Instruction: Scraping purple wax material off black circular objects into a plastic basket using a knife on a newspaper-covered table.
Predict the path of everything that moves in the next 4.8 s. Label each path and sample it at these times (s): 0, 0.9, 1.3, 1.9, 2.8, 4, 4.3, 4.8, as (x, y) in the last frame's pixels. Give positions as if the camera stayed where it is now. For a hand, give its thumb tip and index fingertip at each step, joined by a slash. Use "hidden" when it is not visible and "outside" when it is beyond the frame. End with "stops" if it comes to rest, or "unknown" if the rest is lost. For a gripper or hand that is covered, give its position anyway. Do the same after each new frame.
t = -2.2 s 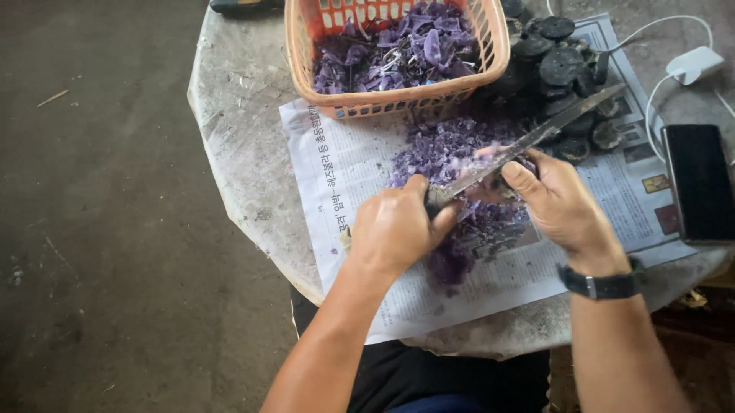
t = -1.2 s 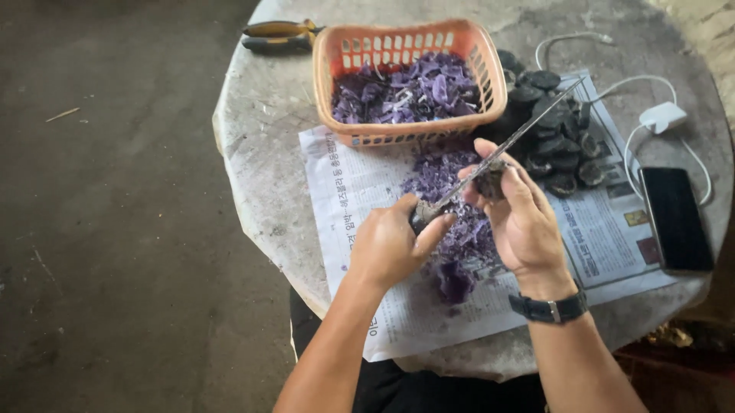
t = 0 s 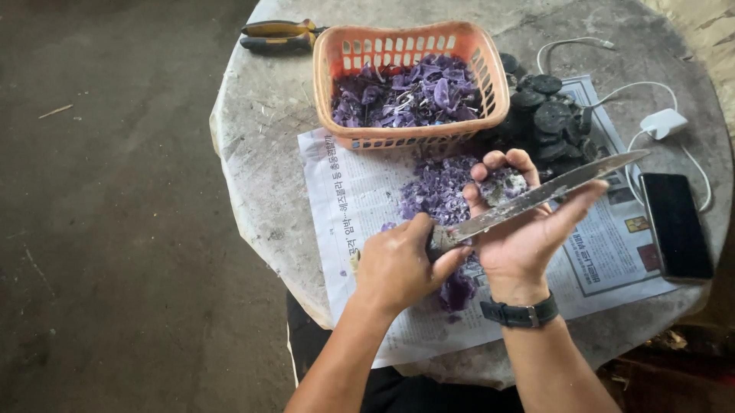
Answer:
long knife: (502, 213) (500, 216) (492, 201) (513, 203) (519, 208) (489, 189) (494, 195) (488, 209)
black disc with wax residue: (503, 187) (508, 201) (515, 205) (502, 195) (502, 230) (508, 205) (523, 203) (515, 209)
left hand: (463, 253)/(425, 239) (465, 244)/(433, 237) (465, 232)/(428, 224) (474, 242)/(435, 241) (475, 243)/(442, 229) (468, 226)/(437, 221) (473, 231)/(441, 224) (472, 243)/(441, 233)
right hand: (602, 190)/(513, 162) (592, 181)/(525, 185) (555, 177)/(515, 167) (566, 182)/(508, 164) (521, 191)/(510, 189) (493, 184)/(480, 167) (540, 166)/(495, 171) (492, 211)/(489, 187)

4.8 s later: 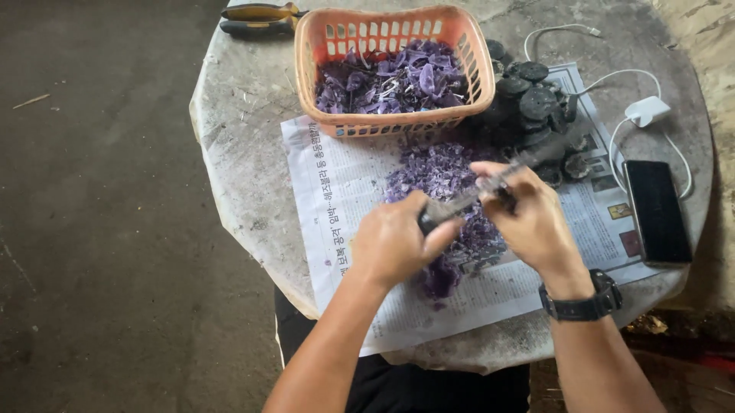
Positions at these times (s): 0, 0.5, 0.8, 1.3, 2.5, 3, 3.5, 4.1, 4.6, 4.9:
long knife: (473, 195) (500, 186) (499, 185) (507, 205) (515, 203) (498, 203) (506, 205) (520, 211) (518, 213) (461, 152)
black disc with wax residue: (501, 195) (508, 195) (508, 195) (521, 180) (526, 178) (530, 177) (542, 183) (549, 176) (565, 168) (565, 108)
left hand: (457, 229)/(427, 220) (457, 231)/(425, 218) (457, 234)/(426, 220) (462, 238)/(424, 233) (462, 237)/(424, 229) (463, 236)/(426, 228) (462, 241)/(423, 230) (465, 240)/(427, 231) (461, 246)/(424, 234) (426, 217)/(399, 228)
right hand: (477, 197)/(475, 173) (482, 191)/(474, 164) (476, 207)/(477, 166) (518, 186)/(524, 148) (536, 203)/(523, 154) (541, 204)/(534, 152) (555, 204)/(546, 152) (558, 201)/(558, 148) (576, 191)/(590, 144) (551, 119)/(562, 85)

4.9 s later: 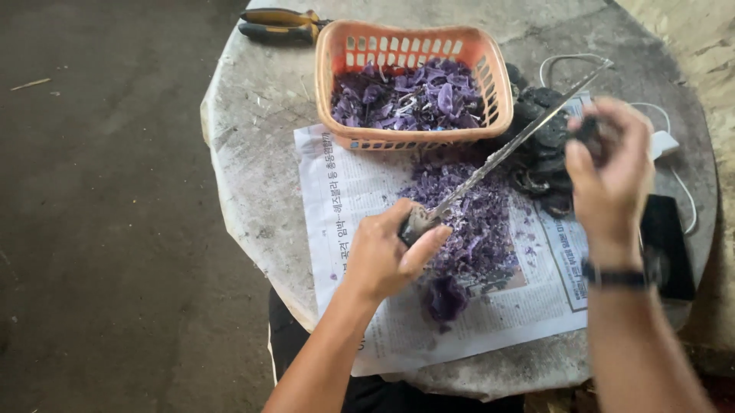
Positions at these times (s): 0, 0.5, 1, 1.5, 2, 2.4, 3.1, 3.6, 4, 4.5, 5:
long knife: (485, 170) (489, 203) (474, 198) (464, 202) (452, 186) (498, 195) (499, 208) (490, 187) (492, 195) (502, 206) (490, 209)
black disc with wax residue: (588, 134) (529, 69) hidden hidden hidden hidden hidden hidden hidden hidden hidden
black disc coated in purple wax: hidden hidden hidden hidden (487, 126) (513, 190) (500, 175) (500, 180) (497, 180) (504, 182) (523, 199)
left hand: (445, 233)/(415, 241) (447, 248)/(413, 245) (430, 250)/(411, 236) (428, 246)/(405, 241) (440, 230)/(413, 230) (473, 236)/(435, 226) (471, 249)/(434, 232) (460, 238)/(428, 232) (461, 243)/(431, 237) (464, 248)/(431, 240) (469, 242)/(434, 234)
right hand: (572, 144)/(587, 112) (506, 71)/(498, 53) (364, 109)/(347, 97) (364, 105)/(346, 76) (502, 123)/(489, 102) (546, 183)/(518, 170) (530, 185)/(509, 154) (504, 204)/(513, 153) (519, 195)/(501, 154) (539, 188)/(503, 149) (560, 194)/(524, 169)

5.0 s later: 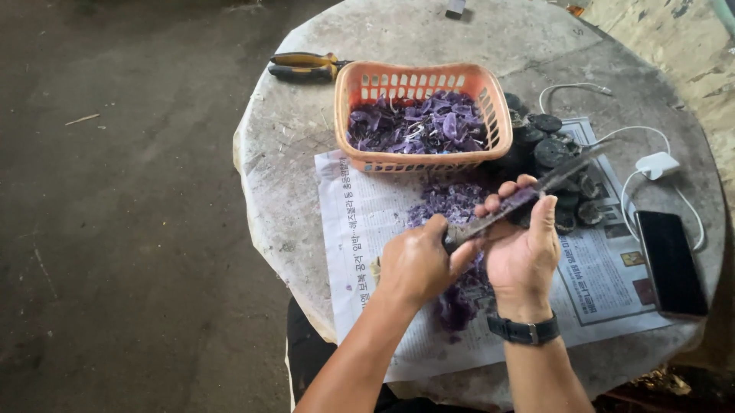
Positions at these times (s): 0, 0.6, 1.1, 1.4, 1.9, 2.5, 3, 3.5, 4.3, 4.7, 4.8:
long knife: (494, 216) (503, 214) (503, 207) (502, 214) (514, 230) (517, 230) (516, 232) (508, 219) (516, 232) (520, 238) (519, 238)
black disc coated in purple wax: (523, 205) (536, 208) (528, 204) (533, 203) (545, 201) (544, 208) (532, 202) (538, 198) (543, 215) stops
left hand: (474, 246)/(442, 241) (479, 252)/(445, 242) (475, 250)/(444, 245) (478, 255)/(444, 250) (480, 260)/(445, 252) (485, 263)/(450, 247) (478, 266)/(446, 247) (470, 262)/(442, 249) (477, 267)/(447, 250) stops
right hand: (556, 199)/(522, 178) (572, 206)/(538, 174) (560, 205)/(536, 169) (561, 209)/(545, 173) (582, 207)/(560, 171) (570, 196)/(551, 181) (572, 196)/(532, 172) (551, 208)/(530, 175) (543, 227)/(533, 192) (584, 221)/(545, 178) (611, 225)/(543, 177)

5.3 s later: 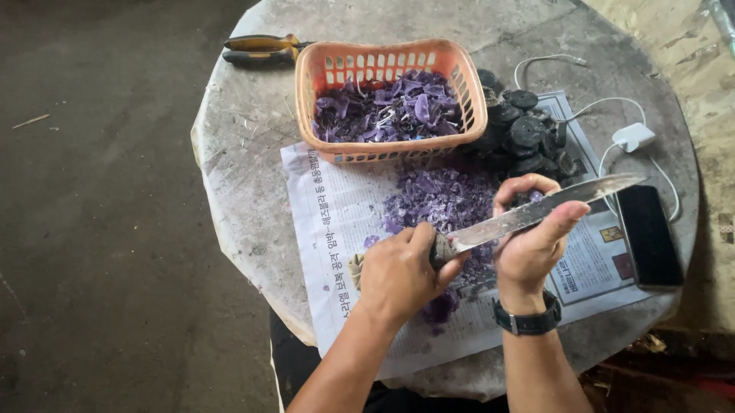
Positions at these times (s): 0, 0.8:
black disc coated in purple wax: (528, 203) (511, 201)

